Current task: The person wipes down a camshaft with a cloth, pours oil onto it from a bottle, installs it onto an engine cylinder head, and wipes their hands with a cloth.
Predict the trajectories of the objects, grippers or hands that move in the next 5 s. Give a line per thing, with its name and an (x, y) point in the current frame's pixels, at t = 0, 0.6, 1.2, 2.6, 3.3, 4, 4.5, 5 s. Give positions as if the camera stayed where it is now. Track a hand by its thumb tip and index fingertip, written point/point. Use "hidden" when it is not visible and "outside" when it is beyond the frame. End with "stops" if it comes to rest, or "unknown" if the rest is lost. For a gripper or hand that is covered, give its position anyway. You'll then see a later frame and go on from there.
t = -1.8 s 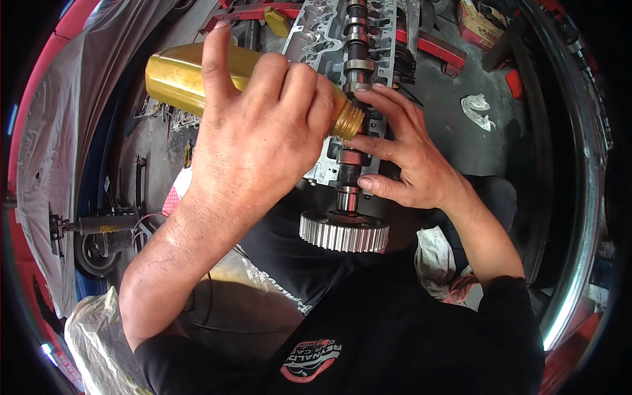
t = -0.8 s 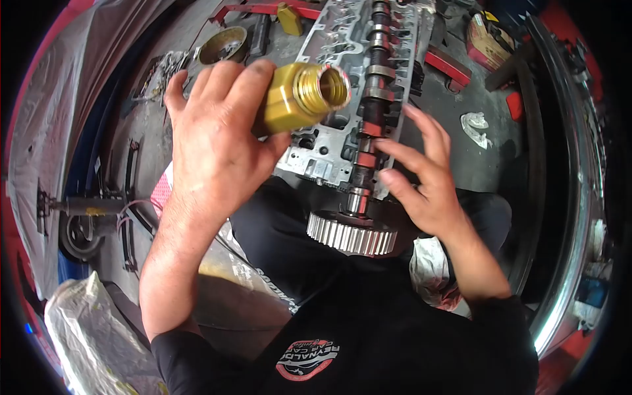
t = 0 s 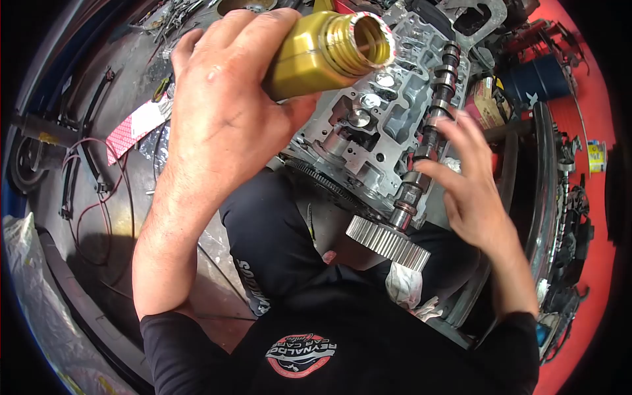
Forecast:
open yellow oil bottle: (301, 59) (196, 87) (263, 61) (427, 36) (417, 31) outside (141, 186) (147, 136)
left hand: (292, 89)/(299, 20) (204, 105)/(179, 48) (267, 94)/(262, 10) (451, 72)/(463, 61) (449, 80)/(455, 67) (317, 17)/outside (135, 183)/(113, 170) (148, 145)/(118, 120)
right hand: (456, 187)/(431, 162) (457, 177)/(424, 162) (458, 170)/(442, 188) (467, 139)/(458, 139) (471, 155)/(445, 129) (452, 139)/(419, 106) (462, 127)/(444, 135) (469, 116)/(444, 124)

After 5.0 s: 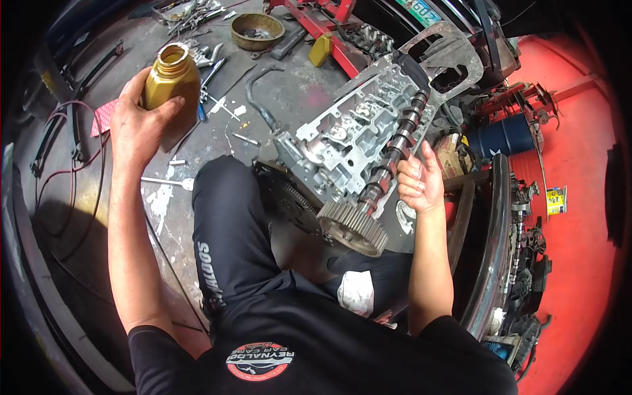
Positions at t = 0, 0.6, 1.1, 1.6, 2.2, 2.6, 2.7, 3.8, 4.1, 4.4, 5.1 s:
open yellow oil bottle: (174, 94) (227, 61) (345, 65) (399, 74) (411, 75) (414, 72) (415, 72) (378, 79) (376, 75) (381, 68) (400, 59)
left hand: (173, 100)/(155, 71) (227, 75)/(216, 36) (348, 83)/(383, 59) (408, 107)/(427, 103) (423, 116)/(430, 108) (422, 115)/(438, 110) (422, 115)/(439, 110) (377, 94)/(404, 68) (366, 87)/(392, 59) (387, 82)/(407, 62) (416, 73)/(428, 70)
right hand: (426, 143)/(404, 145) (415, 154)/(392, 139) (417, 165)/(409, 155) (420, 168)/(420, 167) (424, 173)/(404, 151) (419, 172)/(405, 152) (419, 172)/(405, 151) (424, 166)/(409, 153) (414, 166)/(398, 135) (424, 162)/(417, 137) (427, 138)/(420, 113)

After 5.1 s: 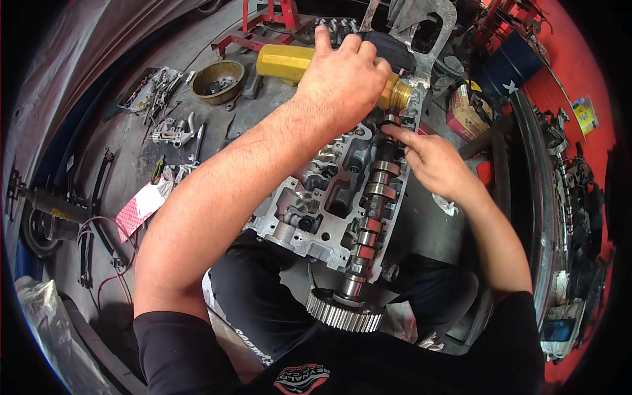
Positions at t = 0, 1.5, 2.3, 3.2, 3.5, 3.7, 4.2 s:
open yellow oil bottle: (331, 74) (341, 41) (345, 33) (351, 33) (347, 44) (344, 60) (310, 60)
left hand: (359, 81)/(373, 65) (380, 59)/(384, 46) (380, 58)/(389, 47) (384, 61)/(392, 51) (379, 63)/(389, 50) (362, 68)/(372, 49) (322, 73)/(315, 44)
right hand: (413, 151)/(394, 121) (411, 107)/(389, 88) (412, 109)/(395, 90) (411, 109)/(395, 90) (409, 108)/(395, 90) (411, 105)/(399, 92) (409, 100)/(388, 89)

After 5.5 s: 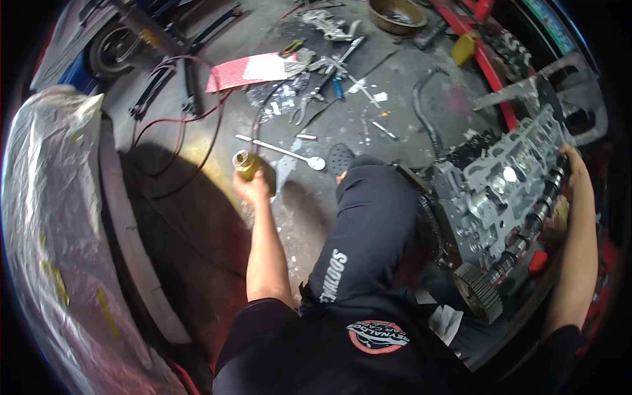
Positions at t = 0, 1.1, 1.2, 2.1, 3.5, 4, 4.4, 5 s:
open yellow oil bottle: (252, 170) (274, 197) (272, 194) (325, 223) stops
steel camshaft with toothed gear: (528, 229) (528, 229) (528, 229) (525, 218) (537, 216) (531, 211) (528, 213) (539, 226)
left hand: (261, 168)/(243, 166) (285, 202)/(257, 194) (282, 201)/(253, 193) (453, 275)/(455, 257) (452, 265)/(462, 261) (450, 255)/(457, 260) (456, 251)/(459, 253) (459, 256)/(461, 255)
right hand: (559, 147)/(556, 153) (573, 152)/(575, 153) (575, 150)/(573, 150) (570, 143)/(561, 143) (583, 142)/(575, 152) (577, 152)/(566, 161) (572, 161)/(568, 160) (509, 272)/(509, 261)

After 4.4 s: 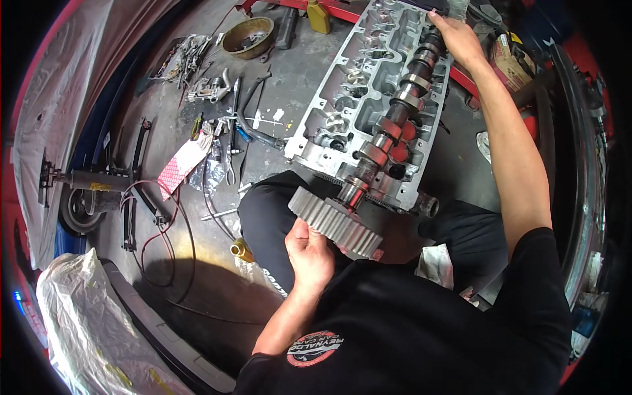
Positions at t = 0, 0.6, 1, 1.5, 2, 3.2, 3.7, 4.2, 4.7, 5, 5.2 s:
steel camshaft with toothed gear: (398, 114) (405, 118) (382, 118) (392, 105) (416, 111) (431, 115) (424, 115) (423, 113) (436, 118) (435, 122) (422, 121)
left hand: (315, 216)/(330, 213) (318, 219)/(332, 213) (296, 225)/(298, 222) (316, 215)/(324, 209) (337, 225)/(346, 230) (349, 238)/(364, 246) (335, 231)/(348, 238) (344, 233)/(354, 244) (347, 237)/(362, 245) (347, 235)/(359, 236) (330, 224)/(348, 227)
right hand: (431, 15)/(438, 19) (383, 198)/(360, 190) (371, 218)/(353, 202) (410, 208)/(398, 210) (399, 191)/(371, 226) (413, 215)/(380, 222) (420, 213)/(388, 237) (393, 198)/(366, 242) (400, 223)/(352, 249) (414, 229)/(369, 241) (390, 203)/(342, 232)

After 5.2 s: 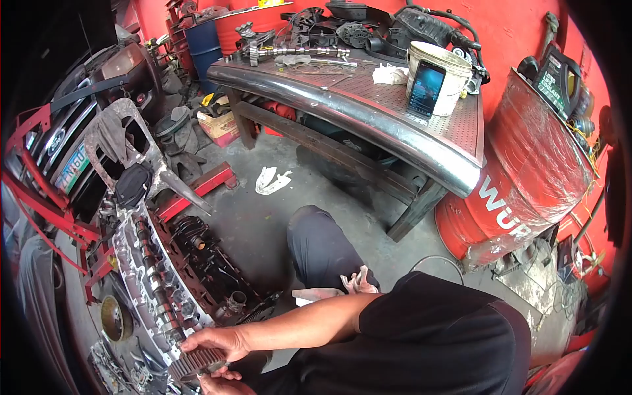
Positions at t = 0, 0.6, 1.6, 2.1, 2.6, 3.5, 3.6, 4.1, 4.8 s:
steel camshaft with toothed gear: (161, 294) (169, 299) (175, 287) (176, 289) (173, 280) (172, 283) (172, 284) (173, 281) (175, 275)
left hand: (197, 372)/(211, 364) (203, 373)/(215, 371) (213, 368)/(223, 362) (219, 367)/(224, 360) (225, 355)/(222, 349) (227, 351)/(217, 353) (229, 351)/(219, 354) (225, 347)/(216, 348) (220, 352)/(218, 344)
right hand: (181, 343)/(192, 371) (205, 307)/(197, 295) (127, 228)/(138, 210) (125, 223)/(137, 208) (121, 213)/(137, 202) (118, 214)/(134, 210) (117, 214)/(132, 213) (122, 213)/(137, 211) (125, 206)/(133, 207)

